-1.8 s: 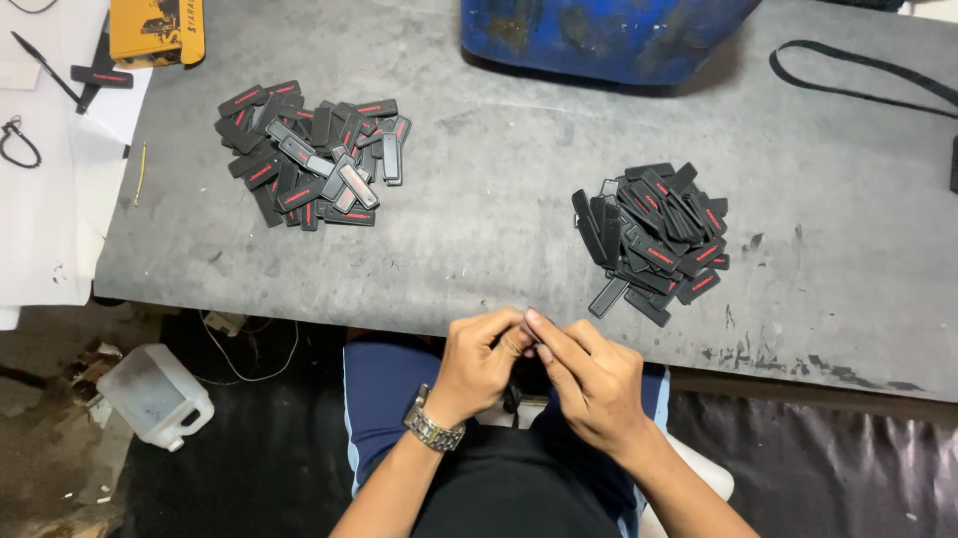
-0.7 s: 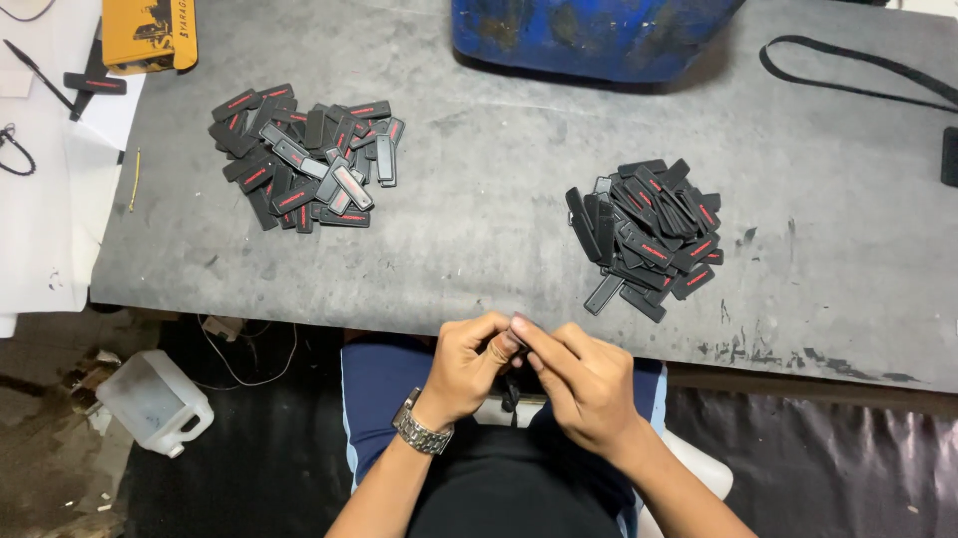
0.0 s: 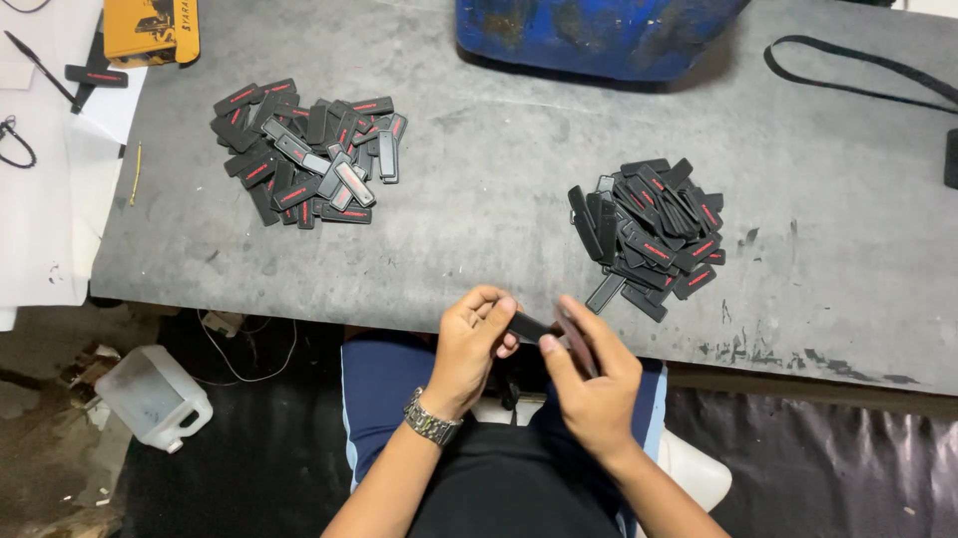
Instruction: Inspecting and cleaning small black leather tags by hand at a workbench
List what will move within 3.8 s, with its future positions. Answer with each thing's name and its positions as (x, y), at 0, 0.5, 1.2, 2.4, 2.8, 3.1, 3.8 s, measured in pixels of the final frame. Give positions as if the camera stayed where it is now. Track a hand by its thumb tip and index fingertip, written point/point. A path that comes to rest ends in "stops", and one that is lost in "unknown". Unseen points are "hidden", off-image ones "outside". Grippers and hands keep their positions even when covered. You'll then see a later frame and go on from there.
black leather tag with red lettering: (525, 326) (504, 329) (506, 356) (504, 357) (508, 337) (498, 358) (505, 346)
dark brown sanding strip: (576, 341) (510, 363) (526, 336) (529, 337) (506, 368) (520, 341) (499, 387)
left hand: (513, 303)/(512, 307) (501, 289)/(509, 331) (511, 296)/(523, 332) (512, 298)/(518, 336) stops
right hand: (548, 343)/(564, 304) (516, 380)/(498, 357) (526, 351)/(513, 328) (531, 360)/(515, 333) (518, 383)/(497, 359) (525, 353)/(510, 332) (505, 406)/(481, 390)

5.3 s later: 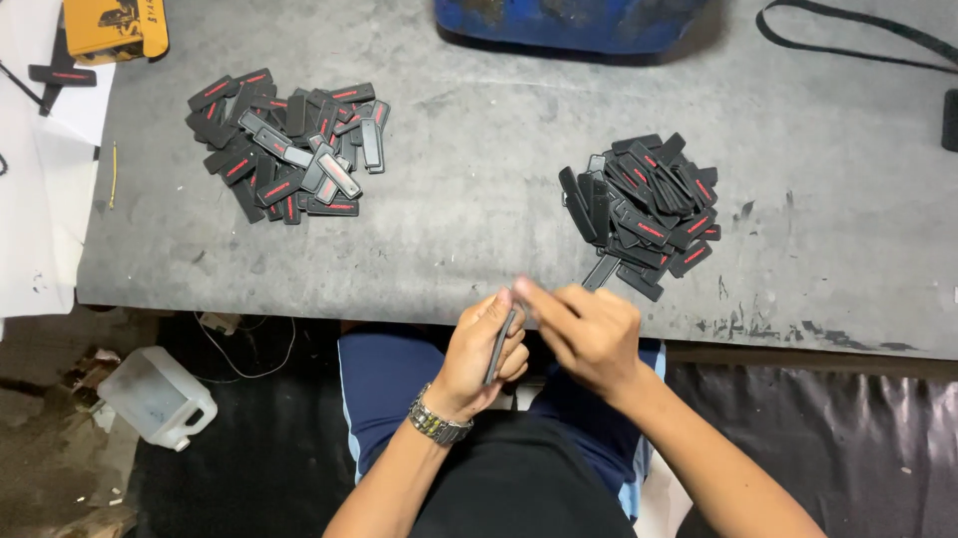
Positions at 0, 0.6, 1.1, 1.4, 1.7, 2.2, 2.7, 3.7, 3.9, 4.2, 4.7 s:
black leather tag with red lettering: (500, 347) (497, 331) (492, 327) (495, 342) (495, 336) (492, 335) (505, 345) (483, 320) stops
dark brown sanding strip: (530, 305) (528, 303) (531, 300) (552, 271) (577, 291) (548, 310) (545, 301) (530, 342) (510, 348) stops
left hand: (504, 286)/(508, 332) (494, 280)/(506, 318) (487, 275)/(503, 315) (492, 277)/(507, 318) (484, 275)/(506, 316) (479, 278)/(500, 317) (483, 287)/(507, 329) (456, 279)/(458, 315) (464, 277)/(463, 309) (459, 277)/(460, 318) (467, 287)/(470, 318)
right hand: (536, 315)/(522, 286) (484, 354)/(524, 254) (479, 363)/(539, 257) (511, 300)/(563, 233) (545, 307)/(594, 244) (501, 350)/(556, 259) (505, 333)/(549, 257) (519, 360)/(523, 308) (514, 363)/(500, 324) stops

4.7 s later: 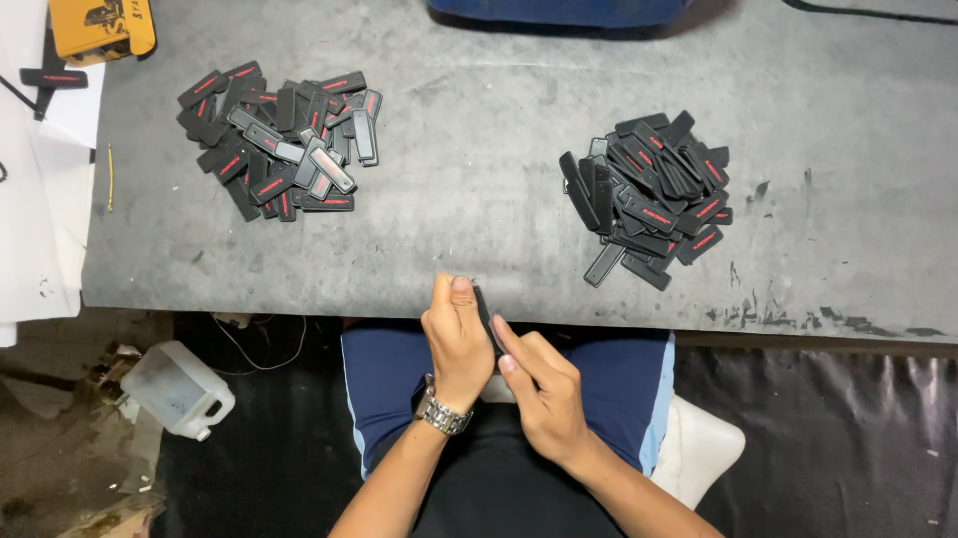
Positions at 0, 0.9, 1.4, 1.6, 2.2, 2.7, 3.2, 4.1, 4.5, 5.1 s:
black leather tag with red lettering: (484, 314) (492, 317) (472, 310) (500, 313) (495, 318) (509, 335) (512, 315) (527, 321) (509, 311) (485, 296)
dark brown sanding strip: (504, 344) (499, 318) (494, 342) (507, 311) (533, 299) (540, 309) (570, 324) (540, 323) (524, 323) (536, 328)
left hand: (459, 282)/(465, 313) (475, 300)/(485, 322) (442, 281)/(456, 309) (475, 291)/(490, 320) (478, 275)/(500, 315) (494, 288)/(502, 326) (518, 306)/(523, 317) (539, 321)/(541, 332) (509, 301)/(513, 310) (482, 292)/(490, 306)
right hand: (506, 360)/(500, 320) (505, 338)/(498, 297) (501, 360)/(490, 321) (514, 326)/(501, 289) (487, 341)/(535, 256) (503, 332)/(543, 251) (549, 324)/(558, 283) (548, 330)/(528, 301) (536, 335)/(515, 305) (544, 341)/(531, 311)

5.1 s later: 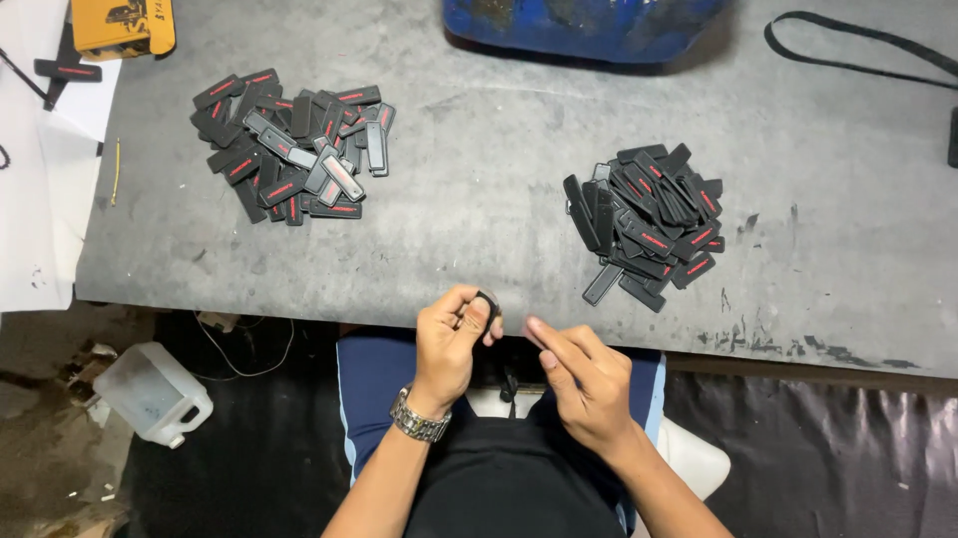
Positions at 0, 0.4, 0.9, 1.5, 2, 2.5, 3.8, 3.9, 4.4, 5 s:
black leather tag with red lettering: (489, 308) (503, 317) (508, 323) (514, 324) (511, 337) (517, 361) (503, 352) (504, 349) (492, 346) (483, 349)
dark brown sanding strip: (539, 341) (520, 319) (522, 323) (527, 324) (561, 318) (547, 303) (534, 348) (541, 348) (569, 337) (544, 315)
left hand: (487, 304)/(494, 318) (495, 306)/(514, 318) (508, 314)/(526, 330) (523, 321)/(529, 341) (507, 325)/(517, 346) (538, 354)/(539, 372) (527, 349)/(527, 349) (525, 345)/(526, 349) (516, 348)/(513, 347) (510, 350)/(509, 354)
right hand: (546, 354)/(535, 324) (527, 333)/(512, 301) (530, 334)/(510, 306) (536, 333)/(514, 308) (528, 344)/(544, 275) (524, 328)/(532, 264) (544, 364)/(528, 336) (549, 363)/(535, 336) (571, 352)/(563, 318) (544, 346)/(533, 288)

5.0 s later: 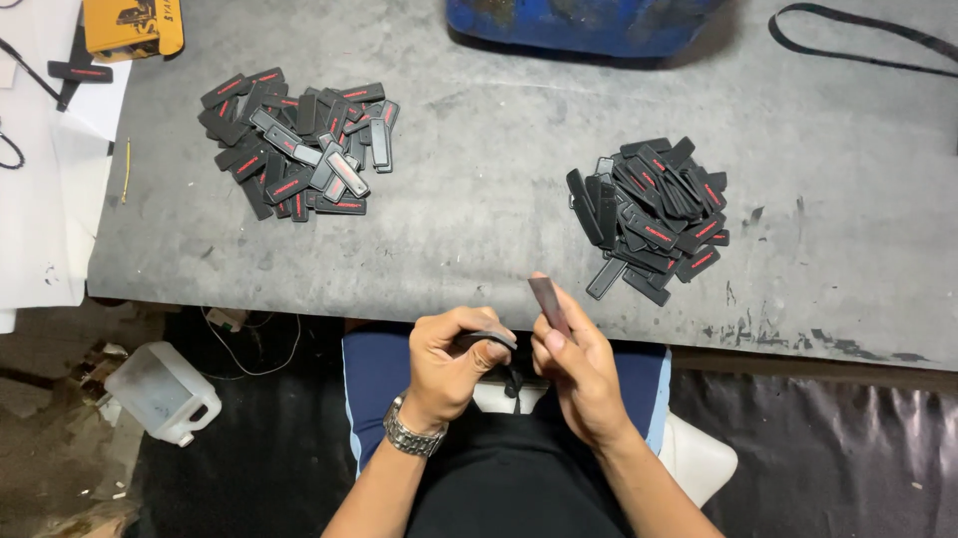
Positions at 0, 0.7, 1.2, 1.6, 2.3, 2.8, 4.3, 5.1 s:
black leather tag with red lettering: (488, 338) (507, 327) (504, 326) (428, 271) (323, 158) stops
black leather tag with red lettering: hidden hidden hidden hidden (589, 227) (538, 254) (511, 318) (508, 319)
dark brown sanding strip: (549, 306) (543, 298) (545, 280) (528, 327) (597, 237) (570, 274) (509, 350) (504, 354)
left hand: (514, 339)/(513, 343) (519, 326)/(524, 335) (500, 306)/(515, 320) (416, 252)/(436, 262) (419, 218)/(421, 202) (528, 245)/(539, 245) (512, 289)/(516, 325) (513, 291)/(520, 316)
right hand: (549, 336)/(538, 280) (530, 327)/(535, 256) (509, 301)/(539, 227) (496, 353)/(520, 296) (584, 245)/(603, 224) (541, 273)/(550, 271) (525, 378)/(492, 350) (513, 376)/(489, 356)

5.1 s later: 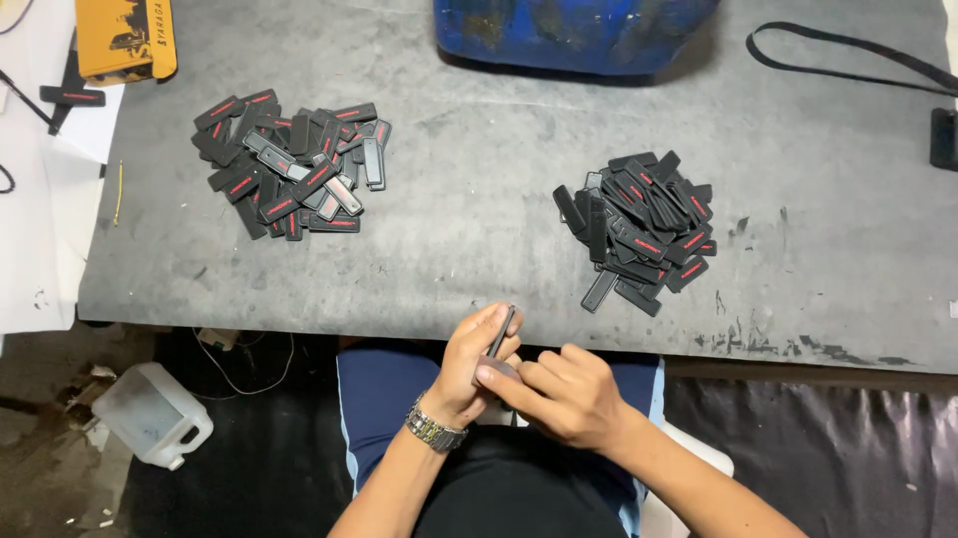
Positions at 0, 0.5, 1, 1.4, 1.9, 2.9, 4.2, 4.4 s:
dark brown sanding strip: (498, 369) (498, 361) (497, 355) (512, 322) (495, 359) (492, 369) (535, 308) (542, 283)
left hand: (506, 305)/(513, 330) (503, 301)/(506, 334) (502, 303)/(511, 326) (503, 305)/(504, 330) (498, 305)/(507, 326) (507, 301)/(502, 332) (486, 301)/(506, 329) (485, 304)/(512, 331)
right hand: (508, 391)/(484, 372) (515, 383)/(485, 361) (510, 376)/(483, 351) (526, 345)/(504, 313) (506, 371)/(486, 355) (505, 388)/(478, 367) (487, 353)/(545, 267) (498, 313)/(552, 242)

